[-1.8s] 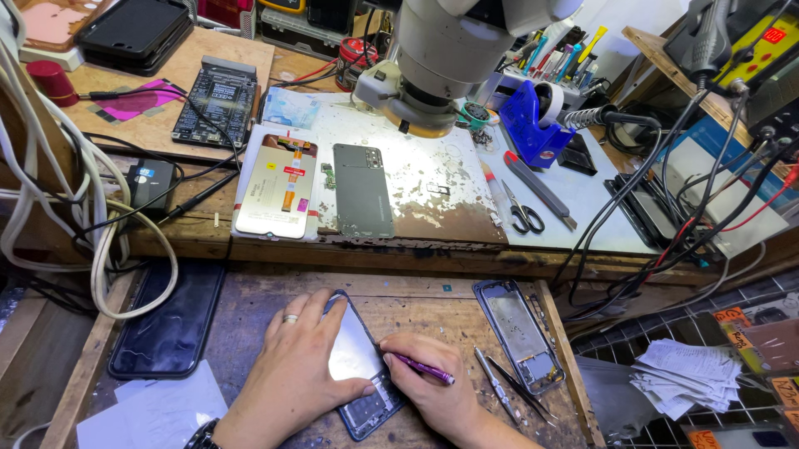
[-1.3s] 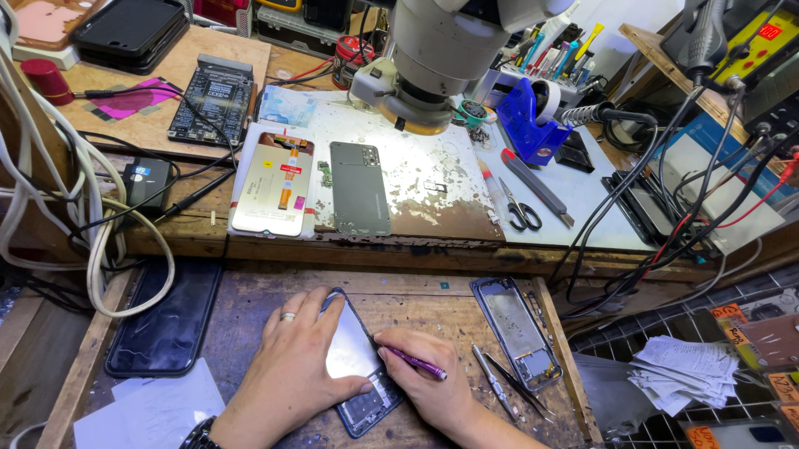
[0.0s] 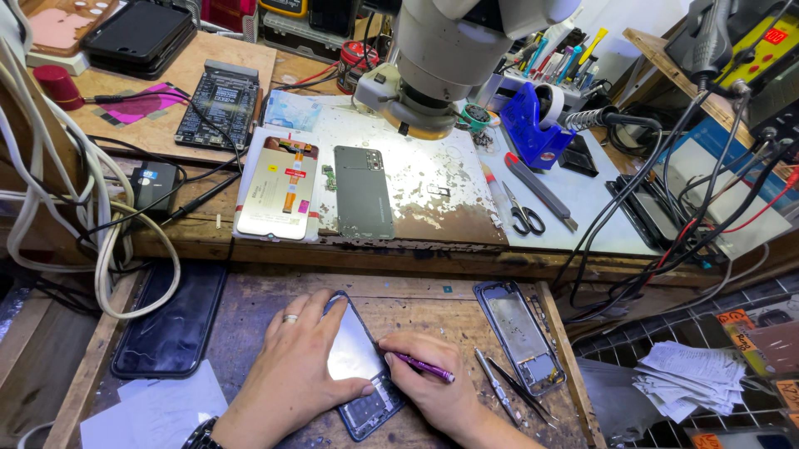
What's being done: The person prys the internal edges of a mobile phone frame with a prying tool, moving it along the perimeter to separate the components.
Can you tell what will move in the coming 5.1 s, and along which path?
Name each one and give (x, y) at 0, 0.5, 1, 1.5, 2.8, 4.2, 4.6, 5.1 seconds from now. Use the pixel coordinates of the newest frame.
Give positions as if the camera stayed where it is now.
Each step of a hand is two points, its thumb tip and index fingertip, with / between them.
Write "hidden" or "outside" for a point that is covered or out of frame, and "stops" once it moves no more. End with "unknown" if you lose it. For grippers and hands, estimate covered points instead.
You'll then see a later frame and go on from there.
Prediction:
purple prying tool: (422, 365) (414, 360) (422, 361) (419, 358) (417, 358) (418, 353) (421, 351) (413, 351)

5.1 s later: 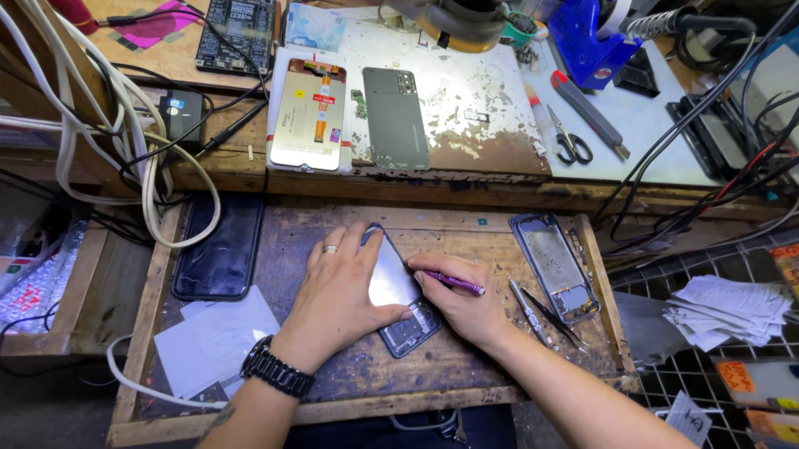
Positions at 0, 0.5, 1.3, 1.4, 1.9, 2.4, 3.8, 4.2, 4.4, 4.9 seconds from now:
purple prying tool: (449, 281) (452, 281) (453, 279) (451, 279) (456, 280) (454, 277) (459, 215) (500, 290) (474, 312) (472, 315)
phone frame with silver plate: (395, 291) (395, 292) (398, 293) (398, 293) (397, 291) (398, 293) (396, 292) (408, 309) stops
left hand: (404, 316)/(377, 232) (405, 315)/(379, 228) (406, 315)/(377, 228) (407, 314)/(377, 228) (405, 313)/(379, 227) (405, 317)/(379, 234) (407, 315)/(377, 227) (417, 333)/(401, 243) (418, 325)/(402, 244) (416, 322)/(402, 242)
right hand: (423, 278)/(415, 265) (426, 279)/(417, 269) (424, 278)/(415, 266) (422, 279)/(415, 265) (428, 281)/(420, 270) (424, 273)/(417, 260) (431, 220)/(431, 216) (461, 281)/(453, 258) (451, 309)/(446, 289) (445, 310)/(440, 293)

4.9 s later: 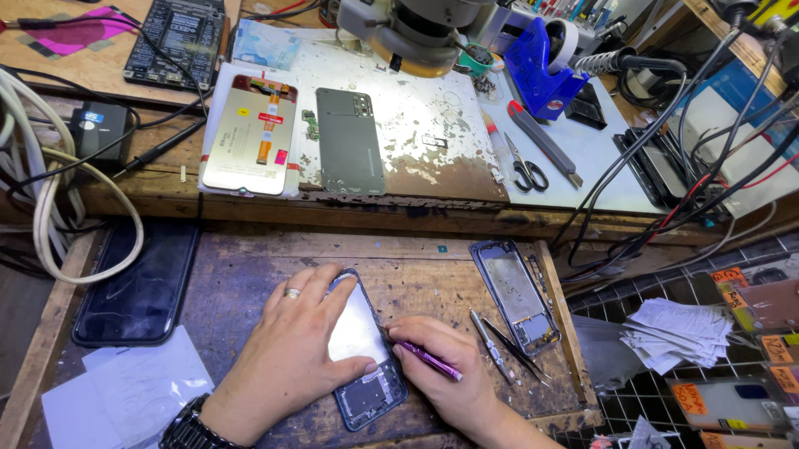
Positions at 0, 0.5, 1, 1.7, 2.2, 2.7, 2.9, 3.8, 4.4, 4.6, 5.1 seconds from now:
right hand: (400, 353)/(394, 334) (396, 348)/(390, 327) (403, 352)/(396, 332) (397, 343)/(392, 322) (392, 342)/(387, 322) (401, 349)/(392, 329) (399, 346)/(391, 325) (397, 343)/(390, 321) stops

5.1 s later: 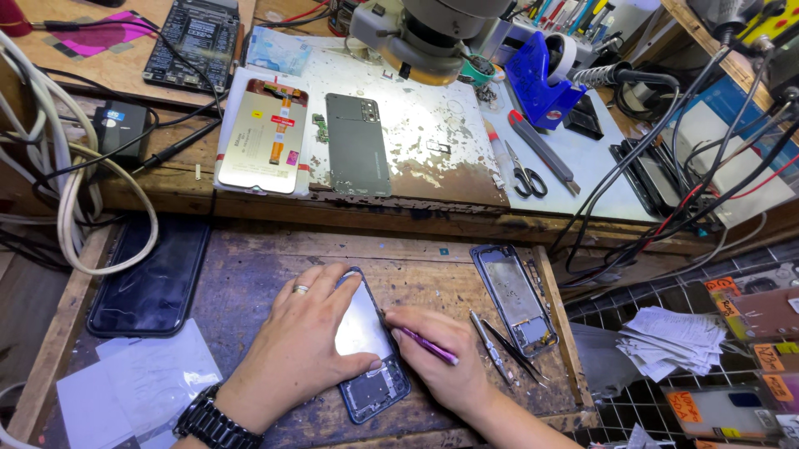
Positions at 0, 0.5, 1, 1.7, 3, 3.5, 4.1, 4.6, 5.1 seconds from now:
purple prying tool: (426, 343) (420, 337) (423, 340) (422, 338) (420, 337) (424, 338) (418, 333) (413, 314) (374, 322)
right hand: (402, 338)/(393, 316) (397, 330)/(389, 311) (400, 334)/(391, 316) (398, 331)/(389, 311) (395, 328)/(390, 310) (401, 335)/(393, 314) (395, 327)/(387, 306) (388, 309)/(387, 287) (381, 302)/(376, 289)

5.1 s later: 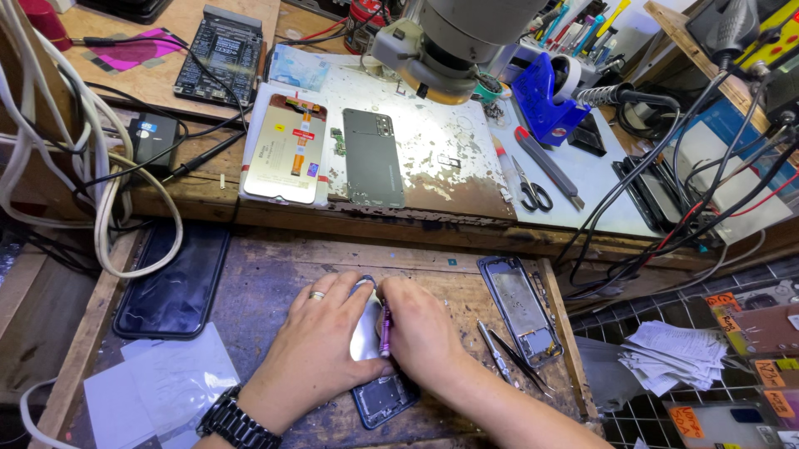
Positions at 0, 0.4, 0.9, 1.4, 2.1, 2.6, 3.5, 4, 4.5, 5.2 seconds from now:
purple prying tool: (386, 329) (421, 304) (375, 332) (451, 273) (432, 346) (418, 339) (428, 345) (421, 330) (423, 336) (420, 330)
right hand: (392, 311)/(388, 297) (413, 296)/(412, 273) (389, 307)/(384, 292) (429, 276)/(429, 252) (405, 336)/(404, 321) (396, 328)/(395, 310) (401, 334)/(397, 314) (398, 321)/(395, 301) stops

